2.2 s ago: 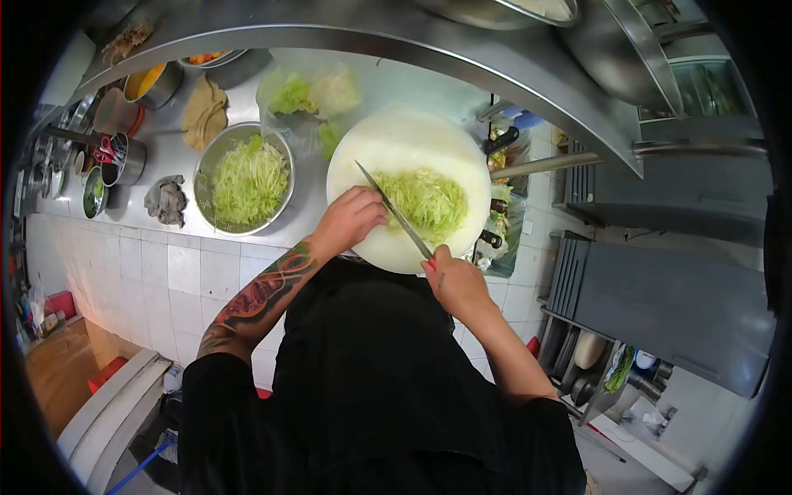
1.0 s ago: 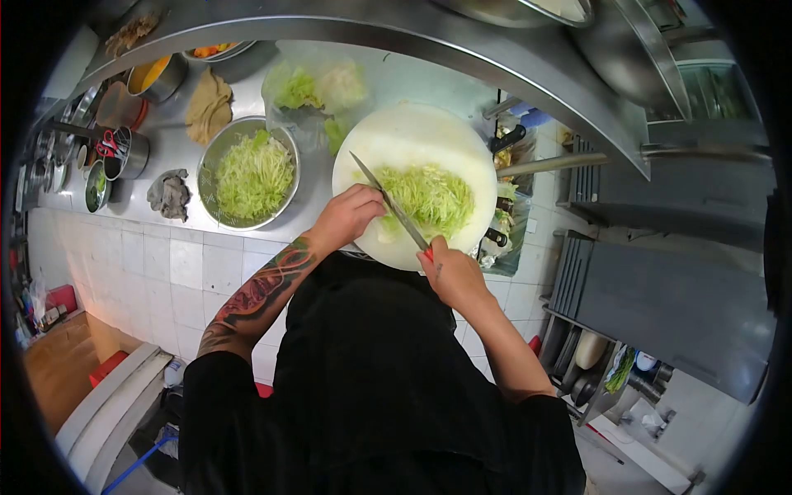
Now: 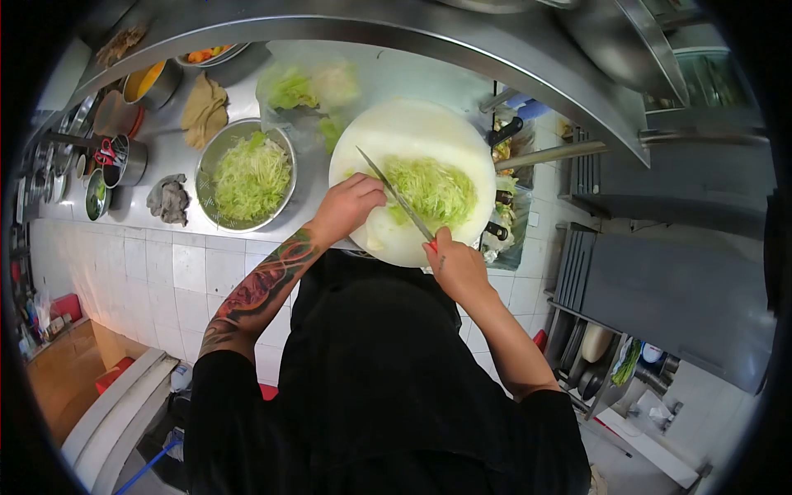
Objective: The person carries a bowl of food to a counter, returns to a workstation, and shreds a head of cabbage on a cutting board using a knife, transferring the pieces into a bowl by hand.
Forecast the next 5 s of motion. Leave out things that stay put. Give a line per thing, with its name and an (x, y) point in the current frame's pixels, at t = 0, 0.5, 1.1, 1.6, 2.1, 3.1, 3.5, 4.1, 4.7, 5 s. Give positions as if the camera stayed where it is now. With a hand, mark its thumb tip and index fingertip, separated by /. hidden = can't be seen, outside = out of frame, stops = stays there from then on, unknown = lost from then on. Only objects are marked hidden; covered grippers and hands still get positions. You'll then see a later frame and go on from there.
red-handled knife: (403, 204) (388, 191) (385, 195) (388, 195) (395, 196) (396, 218) (385, 208) (386, 209) (383, 214) (437, 203)
left hand: (373, 199)/(380, 197) (374, 200)/(378, 198) (369, 200)/(375, 198) (374, 225)/(376, 212) (375, 210)/(371, 197) (372, 212)/(374, 207) (367, 214)/(372, 210) (354, 224)/(352, 218) (363, 233)/(361, 229) (388, 218)/(365, 175)
right hand: (424, 241)/(439, 240) (415, 234)/(430, 231) (410, 237)/(426, 233) (413, 234)/(429, 231) (421, 241)/(435, 240) (422, 252)/(436, 250) (413, 247)/(428, 245) (411, 247)/(426, 245) (411, 247)/(423, 242) (456, 254)/(471, 241)

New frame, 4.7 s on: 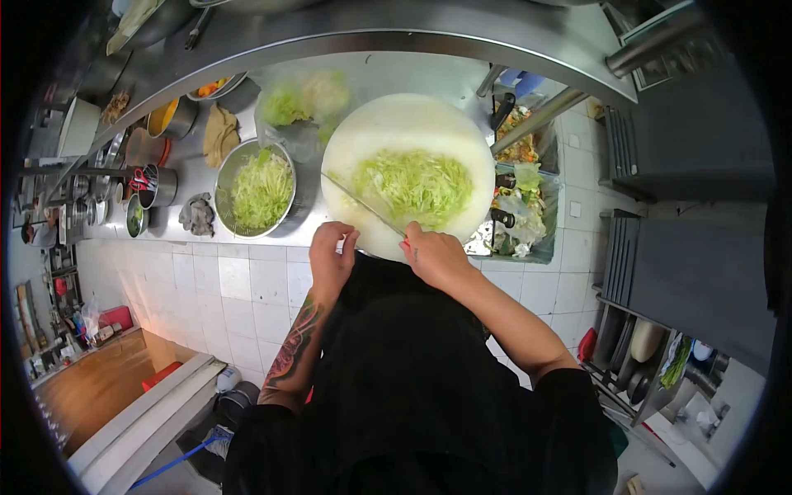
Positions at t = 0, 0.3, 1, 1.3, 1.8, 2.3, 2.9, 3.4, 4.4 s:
red-handled knife: (371, 210) (419, 192) (477, 258) (490, 208) (467, 211) (466, 224) (473, 200) (452, 169) (410, 241)
pile of shredded cabbage: (415, 186) (415, 186) (415, 186) (433, 181) (415, 177) (295, 159) (265, 177) (259, 185) (259, 185)
left hand: (354, 230)/(351, 227) (376, 214)/(349, 175) (406, 213)/(373, 152) (472, 210)/(452, 154) (418, 194)/(416, 161) (300, 172)/(284, 146) (264, 178)/(248, 156) (422, 205)/(384, 167) (430, 201)/(421, 181)
right hand: (402, 241)/(415, 235) (444, 244)/(460, 229) (490, 309)/(502, 286) (489, 249)/(493, 233) (474, 259)/(475, 241) (466, 267)/(468, 246) (476, 243)/(484, 219) (470, 212)/(470, 190) (401, 263)/(407, 269)

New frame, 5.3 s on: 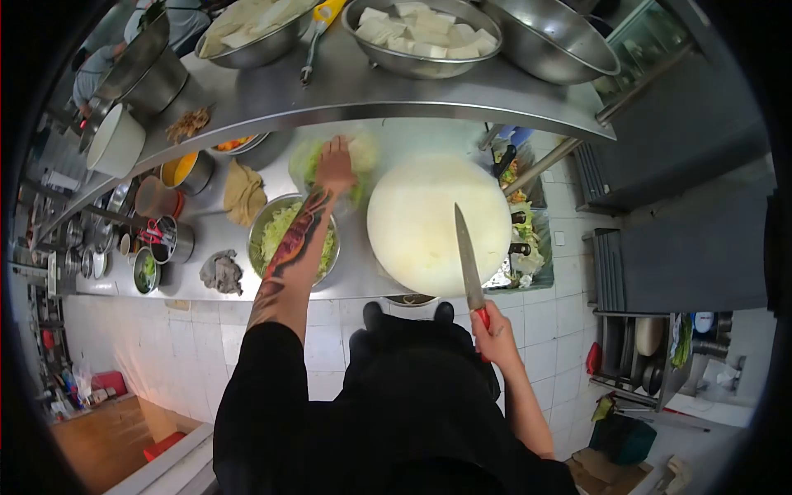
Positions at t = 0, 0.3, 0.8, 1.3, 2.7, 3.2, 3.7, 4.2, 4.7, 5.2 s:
red-handled knife: (470, 272) (502, 284) (506, 253) (488, 251) (494, 240) (450, 206) (472, 258) (521, 238) (489, 206) (501, 266)
head of cabbage: (359, 153) (355, 155) (349, 156) (338, 168) (448, 229) (451, 226) (474, 226) stops
leafy cabbage half: hidden hidden hidden hidden hidden hidden (426, 235) (425, 181) (435, 181) (435, 181)
left hand: (354, 164)/(344, 136) (356, 154)/(344, 135) (367, 164)/(348, 138) (349, 153)/(319, 152) (446, 243)/(424, 217) (446, 236)/(431, 214) (426, 239)/(400, 215) (420, 177)/(419, 145) (471, 233)/(464, 219) (467, 228)/(460, 217)
right hand: (473, 312)/(473, 308) (499, 325)/(499, 319) (525, 295)/(525, 286) (502, 291)/(502, 282) (507, 277)/(508, 266) (479, 250)/(487, 245) (500, 290)/(506, 286) (530, 278)/(527, 277) (504, 254)/(508, 245) (513, 293)/(516, 283)

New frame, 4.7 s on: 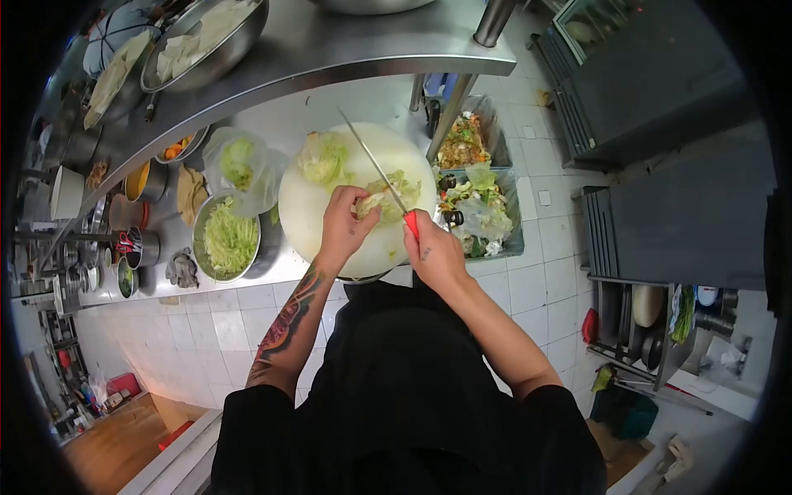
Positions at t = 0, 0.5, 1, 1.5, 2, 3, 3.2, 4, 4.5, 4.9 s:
red-handled knife: (384, 176) (420, 240) (401, 176) (394, 206) (418, 199) (422, 222) (412, 213) (400, 223) (400, 222) (407, 223)
head of cabbage: (387, 198) (387, 198) (383, 204) (389, 202) (382, 204) (360, 216) (371, 221) stops
left hand: (377, 206)/(367, 192) (373, 201)/(365, 190) (367, 203)/(362, 190) (380, 209)/(382, 193) (390, 195)/(368, 160) (355, 232)/(349, 208) (372, 261)/(379, 231) (387, 240)/(378, 219) (390, 236)/(373, 211) (383, 238)/(371, 215)
right hand: (407, 228)/(415, 217) (435, 270)/(441, 259) (418, 220)/(422, 217) (413, 250)/(415, 241) (426, 248)/(426, 244) (445, 263)/(451, 254) (433, 255)/(442, 250) (428, 258)/(437, 253) (425, 269)/(432, 265) (433, 262)/(442, 261)

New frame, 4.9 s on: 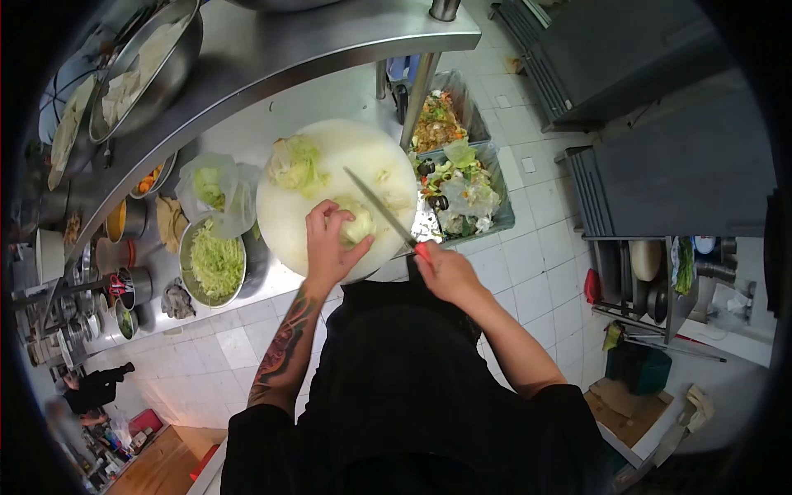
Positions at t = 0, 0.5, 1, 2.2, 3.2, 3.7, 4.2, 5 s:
red-handled knife: (390, 217) (383, 205) (390, 198) (406, 213) (417, 209) (401, 204) (376, 212) (368, 217)
leafy cabbage half: (296, 163) (296, 163) (296, 163) (309, 142) (306, 148) stops
left hand: (368, 237)/(352, 216) (350, 246)/(357, 230) (352, 249)/(355, 233) (313, 163)/(305, 128) (388, 214)/(368, 169) (359, 235)/(337, 203) (350, 241)/(353, 220) (346, 239)/(348, 221)
right hand: (423, 253)/(432, 249) (419, 245)/(430, 237) (425, 242)/(437, 236) (431, 254)/(435, 242) (443, 252)/(443, 232) (436, 240)/(439, 225) (422, 241)/(432, 235) (408, 238)/(421, 231)

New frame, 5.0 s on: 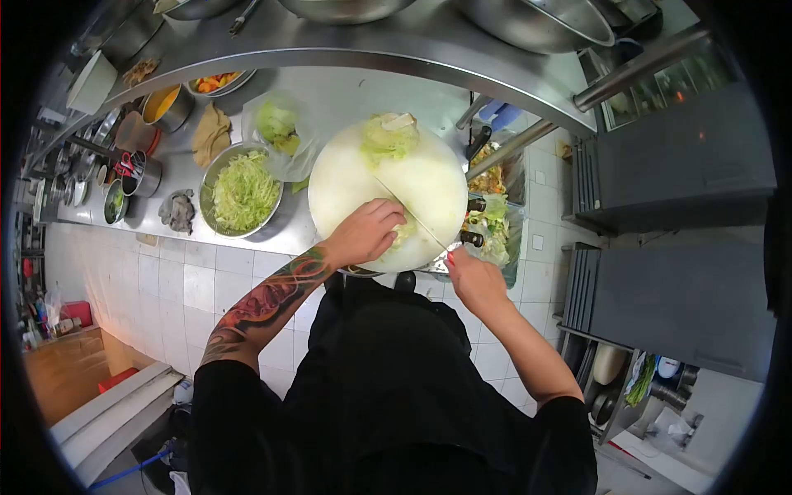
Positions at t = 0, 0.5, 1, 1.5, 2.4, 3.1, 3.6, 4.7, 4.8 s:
red-handled knife: (418, 223) (412, 217) (409, 213) (407, 218) (404, 216) (399, 215) (403, 223) (406, 221) (408, 231)
left hand: (392, 232)/(402, 218) (393, 233)/(401, 218) (392, 233)/(399, 219) (394, 231)/(398, 219) (392, 231)/(394, 220) (391, 233)/(393, 221) stops
right hand: (445, 256)/(456, 256) (442, 255)/(452, 253) (437, 250)/(449, 250) (435, 254)/(448, 253) (426, 251)/(440, 249) (423, 251)/(437, 250) (432, 262)/(444, 259) (434, 260)/(447, 257) (436, 268)/(449, 266)

